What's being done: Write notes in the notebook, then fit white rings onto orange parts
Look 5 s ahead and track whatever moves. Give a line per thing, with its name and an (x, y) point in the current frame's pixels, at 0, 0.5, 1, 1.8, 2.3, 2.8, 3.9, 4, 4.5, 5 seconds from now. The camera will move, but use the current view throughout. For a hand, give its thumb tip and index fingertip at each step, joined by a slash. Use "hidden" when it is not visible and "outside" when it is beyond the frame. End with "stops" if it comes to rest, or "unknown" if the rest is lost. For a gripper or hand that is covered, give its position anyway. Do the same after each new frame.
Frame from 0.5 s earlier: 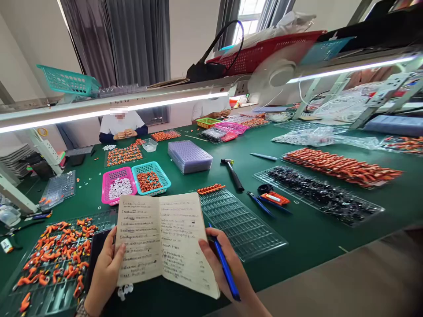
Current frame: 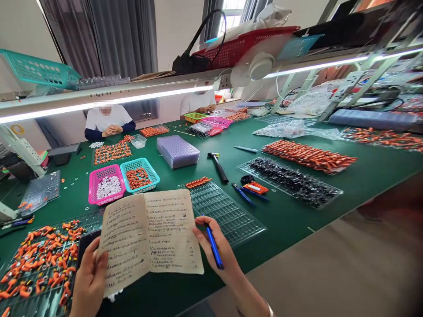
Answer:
handwritten notebook: (148, 238) (146, 242) (144, 245) (146, 247) (145, 241) (148, 243) (146, 249) (144, 249) (143, 254) (143, 256)
blue pen: (213, 246) (213, 256) (201, 260) (197, 262) (205, 256) (188, 243) (124, 291) (123, 293) (175, 271) (159, 239)
right hand: (195, 227)/(195, 223) (197, 229)/(192, 226) (189, 250)/(192, 238) (185, 251)/(190, 242) (190, 245)/(196, 239) (179, 238)/(182, 224) outside/(119, 308) outside/(119, 309) (149, 257)/(140, 253) (151, 248)/(149, 253)

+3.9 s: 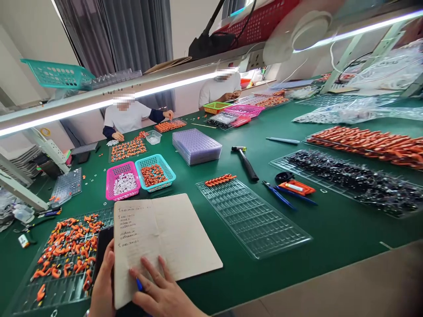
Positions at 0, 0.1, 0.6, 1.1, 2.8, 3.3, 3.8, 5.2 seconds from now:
handwritten notebook: (161, 247) (159, 246) (158, 251) (158, 252) (180, 218) (116, 177) (8, 120) (11, 105)
blue pen: (139, 284) (139, 286) (191, 274) (175, 238) (173, 225) hidden hidden hidden
left hand: (113, 249)/(120, 238) (119, 246)/(126, 234) (131, 248)/(125, 228) (127, 253)/(113, 229) unknown
right hand: outside/(135, 300) outside/(135, 300) (164, 256)/(155, 251) (166, 246)/(164, 250) (197, 215)/(192, 207) (132, 178)/(128, 165) unknown

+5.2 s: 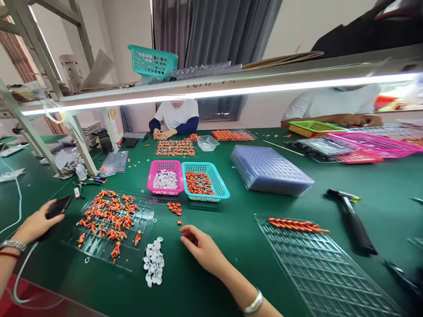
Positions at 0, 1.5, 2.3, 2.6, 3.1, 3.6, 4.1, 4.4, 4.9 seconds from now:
orange hook-shaped part: hidden (177, 243) (184, 245) (184, 247) (183, 248) (183, 249) (183, 246) (182, 246) (189, 243)
right hand: (182, 237)/(180, 235) (177, 244)/(173, 242) (181, 244)/(180, 248) (181, 246)/(179, 250) (179, 247)/(179, 251) (179, 248)/(179, 252) (176, 247)/(180, 251) (175, 248)/(180, 251) (181, 245)/(187, 249)

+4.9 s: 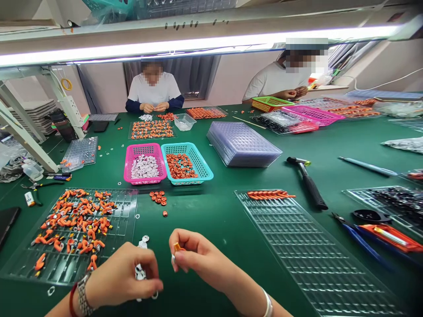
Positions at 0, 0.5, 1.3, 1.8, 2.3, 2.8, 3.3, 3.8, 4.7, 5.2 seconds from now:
orange hook-shaped part: (179, 250) (176, 240) (172, 240) (172, 241) (172, 246) (171, 250) (171, 250) (168, 250) (201, 203) (200, 207)
small white ring: hidden hidden (150, 243) (151, 243) (162, 248) (161, 252) (160, 251) (159, 252) (191, 205) (192, 207)
handful of orange caps: (158, 198) (158, 198) (158, 198) (158, 198) (158, 198) (158, 198) (158, 198) (158, 198) (177, 220) (191, 261)
left hand: (158, 280)/(156, 282) (145, 235)/(150, 235) (145, 242)/(155, 240) (149, 241)/(158, 242) (163, 254)/(167, 252) (165, 258)/(164, 251) (162, 257)/(163, 243) (159, 254)/(154, 239) (176, 226)/(185, 218) (194, 244)/(200, 248)
right hand: (170, 257)/(177, 257) (169, 243)/(175, 246) (163, 243)/(171, 246) (163, 245)/(171, 248) (163, 249)/(172, 252) (163, 253)/(170, 256) (164, 252)/(169, 255) (162, 252)/(162, 255) (192, 205)/(191, 208) (193, 206)/(191, 210)

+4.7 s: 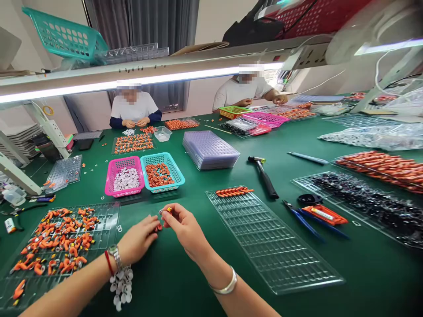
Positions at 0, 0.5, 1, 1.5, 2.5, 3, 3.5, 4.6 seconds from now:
orange hook-shaped part: (169, 210) (167, 213) (167, 217) (160, 226) (148, 245) (151, 240) (151, 243) (151, 245)
small white ring: (161, 212) (161, 214) (159, 218) (152, 229) (140, 249) stops
handful of orange caps: (157, 228) (169, 266) (149, 266) stops
orange oval cap: hidden hidden outside outside (135, 251) (137, 247) stops
left hand: (156, 235)/(165, 226) (172, 249)/(177, 252) (133, 275)/(134, 281) (114, 315)/outside (141, 253)/(142, 256) (141, 250)/(144, 242) (144, 254)/(146, 245) (143, 254)/(144, 245)
right hand: (160, 212)/(162, 215) (159, 212)/(162, 217) (159, 218)/(161, 222) (152, 230)/(155, 233) (139, 250)/(146, 251) (141, 245)/(147, 246) stops

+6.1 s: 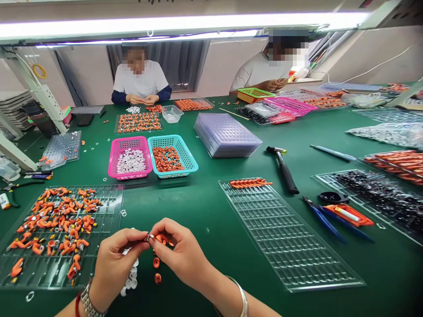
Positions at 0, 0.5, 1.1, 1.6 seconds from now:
left hand: (147, 244)/(149, 237) (147, 248)/(149, 243) (148, 252)/(148, 246) (149, 245)/(150, 239)
right hand: (151, 241)/(152, 242) (147, 243)/(148, 243) (144, 247)/(151, 246) (147, 241)/(149, 247)

